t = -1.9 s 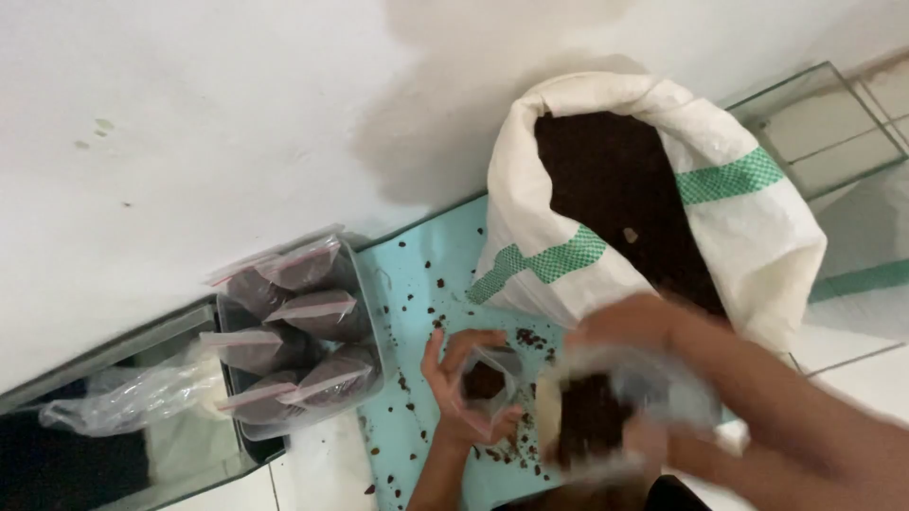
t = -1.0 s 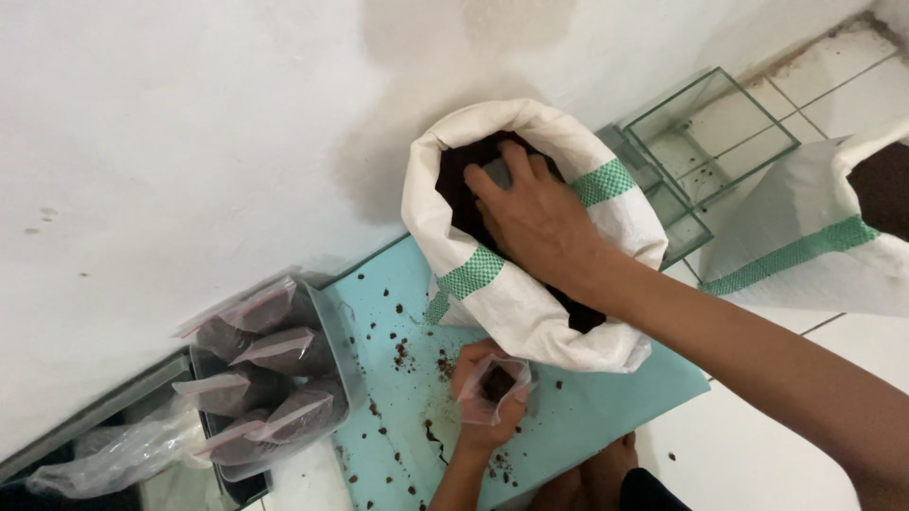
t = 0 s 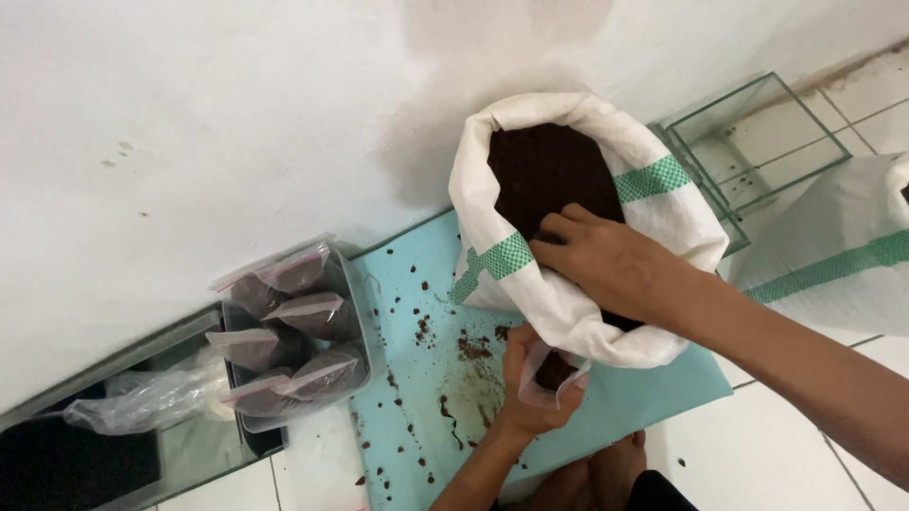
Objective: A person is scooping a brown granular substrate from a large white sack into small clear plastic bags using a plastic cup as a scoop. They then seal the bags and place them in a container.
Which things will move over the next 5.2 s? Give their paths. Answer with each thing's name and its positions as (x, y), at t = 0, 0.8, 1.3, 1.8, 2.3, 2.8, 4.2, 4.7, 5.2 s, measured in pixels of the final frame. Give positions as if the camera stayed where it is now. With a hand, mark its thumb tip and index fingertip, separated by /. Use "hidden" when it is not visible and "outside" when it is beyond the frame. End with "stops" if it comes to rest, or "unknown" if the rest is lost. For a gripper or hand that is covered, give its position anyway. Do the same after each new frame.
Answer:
clear plastic cup scoop: (551, 241) (606, 255) (615, 218) (593, 312) (532, 339) (519, 359) (516, 371) (516, 367) (503, 367)
small open clear zip bag: (552, 375) (458, 349) (426, 351) (481, 376) (497, 366) (495, 381) (490, 389) (482, 386) (475, 387)
left hand: (579, 377)/(550, 329) (482, 345)/(453, 314) (461, 362)/(415, 308) (508, 408)/(486, 342) (518, 387)/(504, 333) (525, 407)/(507, 352) (527, 402)/(506, 337) (521, 400)/(491, 336) (520, 407)/(469, 332)
right hand: (562, 263)/(538, 260) (600, 249)/(566, 257) (620, 198)/(576, 161) (591, 377)/(585, 250) (530, 363)/(513, 297) (525, 386)/(509, 332) (532, 362)/(538, 368) (683, 441)/(673, 395) (519, 356)/(498, 334)

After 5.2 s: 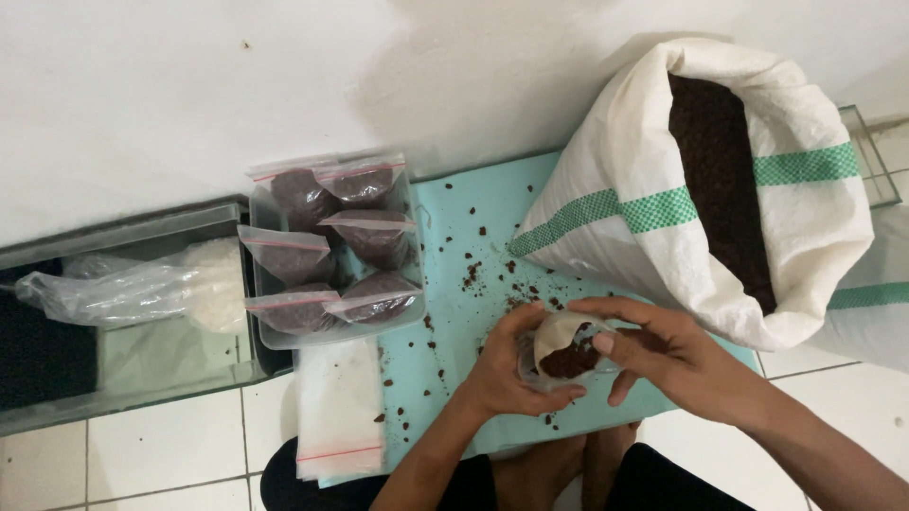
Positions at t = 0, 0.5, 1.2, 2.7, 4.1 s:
clear plastic cup scoop: (572, 348) (588, 323) (564, 332) (575, 345) (585, 341)
small open clear zip bag: (534, 363) (527, 353) (524, 361) (521, 351) (515, 350)
left hand: (577, 392)/(543, 303) (553, 363)/(545, 324) (556, 378)/(536, 309) (556, 370)/(533, 317) (567, 383)/(548, 304)
right hand: (601, 340)/(567, 311) (601, 345)/(591, 286) (570, 394)/(585, 304) (581, 409)/(610, 347) (580, 417)/(595, 336)

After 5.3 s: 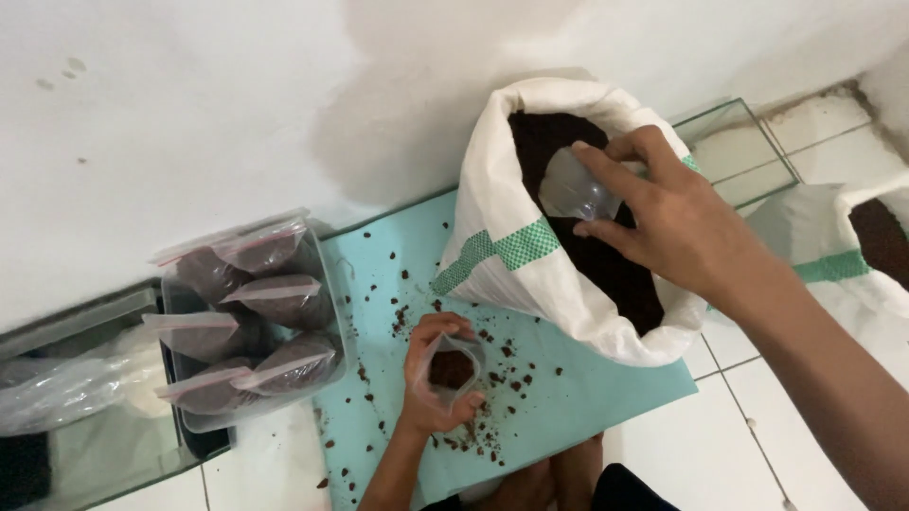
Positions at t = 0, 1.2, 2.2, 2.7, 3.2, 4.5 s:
clear plastic cup scoop: (582, 185) (584, 264) (577, 261) (575, 217) (566, 182) hidden
left hand: (479, 391)/(457, 331) (485, 395)/(468, 339) (485, 393)/(474, 337) (479, 392)/(471, 335) (480, 393)/(471, 335) (487, 392)/(484, 351)
right hand: (587, 231)/(581, 146) (559, 247)/(537, 263) (601, 266)/(562, 265) (565, 214)/(536, 205) (585, 174)/(559, 158) (527, 243)/(538, 258)

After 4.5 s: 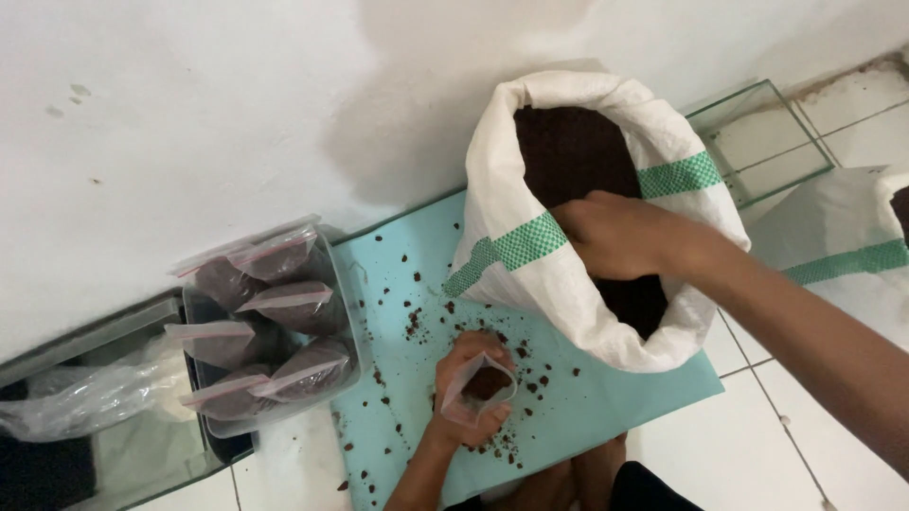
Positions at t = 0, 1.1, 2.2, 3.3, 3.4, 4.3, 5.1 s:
clear plastic cup scoop: hidden (563, 241) (573, 206) (515, 327) (509, 332) (498, 334) (493, 344)
small open clear zip bag: (479, 389) (480, 385) (483, 381) (475, 358) stops
left hand: (508, 404)/(503, 360) (503, 400)/(501, 352) (517, 392)/(501, 351) (509, 364)/(472, 321) (500, 355)/(469, 319) (508, 372)/(430, 298) (511, 380)/(481, 320)
right hand: (545, 245)/(557, 260) (550, 254)/(534, 240) (569, 205)/(536, 194) (538, 343)/(493, 314) (534, 346)/(479, 324) (524, 351)/(463, 327) (502, 346)/(461, 334)

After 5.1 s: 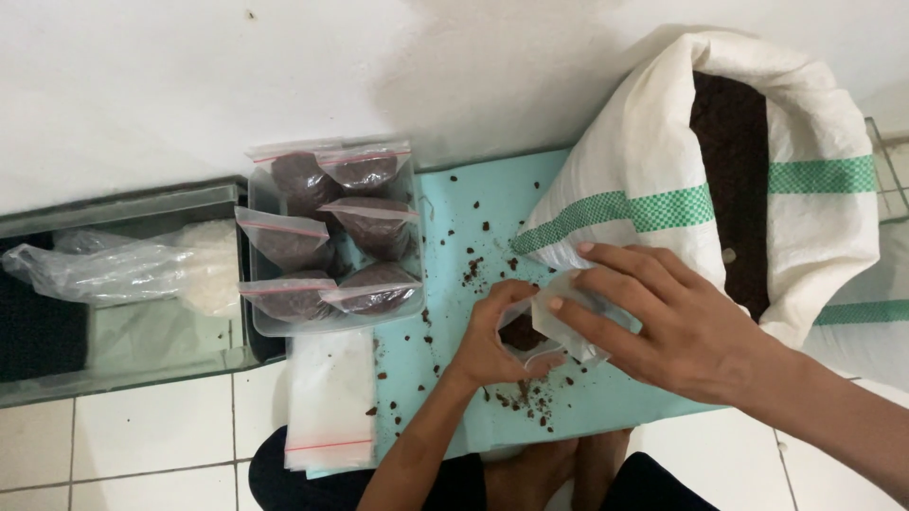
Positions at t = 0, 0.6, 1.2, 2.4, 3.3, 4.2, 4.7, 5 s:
clear plastic cup scoop: (582, 318) (581, 317) (580, 330) (575, 330) (584, 327) (579, 331) (563, 332) (564, 333)
small open clear zip bag: (524, 332) (524, 333) (521, 335) (520, 338) (522, 339) (515, 332) (505, 335) (505, 334)
right hand: (586, 322)/(553, 300) (587, 319)/(548, 307) (589, 346)/(550, 315) (581, 357)/(561, 310) (589, 352)/(575, 307) (586, 360)/(566, 317) (565, 341)/(539, 316) (570, 345)/(537, 312)

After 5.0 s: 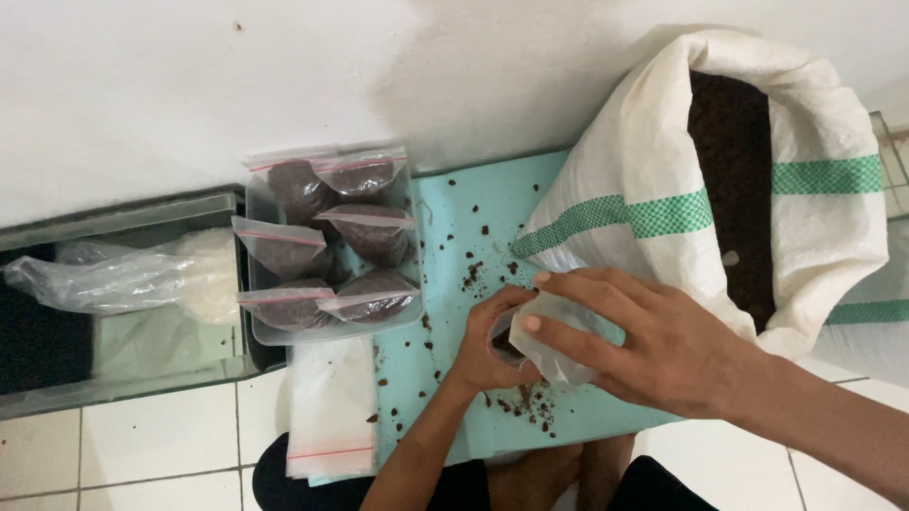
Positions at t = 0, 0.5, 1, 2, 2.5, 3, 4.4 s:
clear plastic cup scoop: (560, 341) (568, 337) (568, 339) (642, 307) (782, 146) (701, 130) (679, 161)
small open clear zip bag: (503, 341) (511, 340) (511, 337) (522, 339) stops
left hand: (549, 359)/(540, 303) (550, 360)/(538, 292) (547, 381)/(534, 289) (539, 411)/(535, 290) (533, 389)/(533, 302) (536, 383)/(524, 301) (529, 373)/(525, 295)
right hand: (567, 352)/(532, 321) (574, 357)/(540, 323) (581, 370)/(551, 317) (637, 360)/(634, 264) (777, 171)/(785, 98) (688, 122)/(725, 119) (709, 148)/(692, 124)

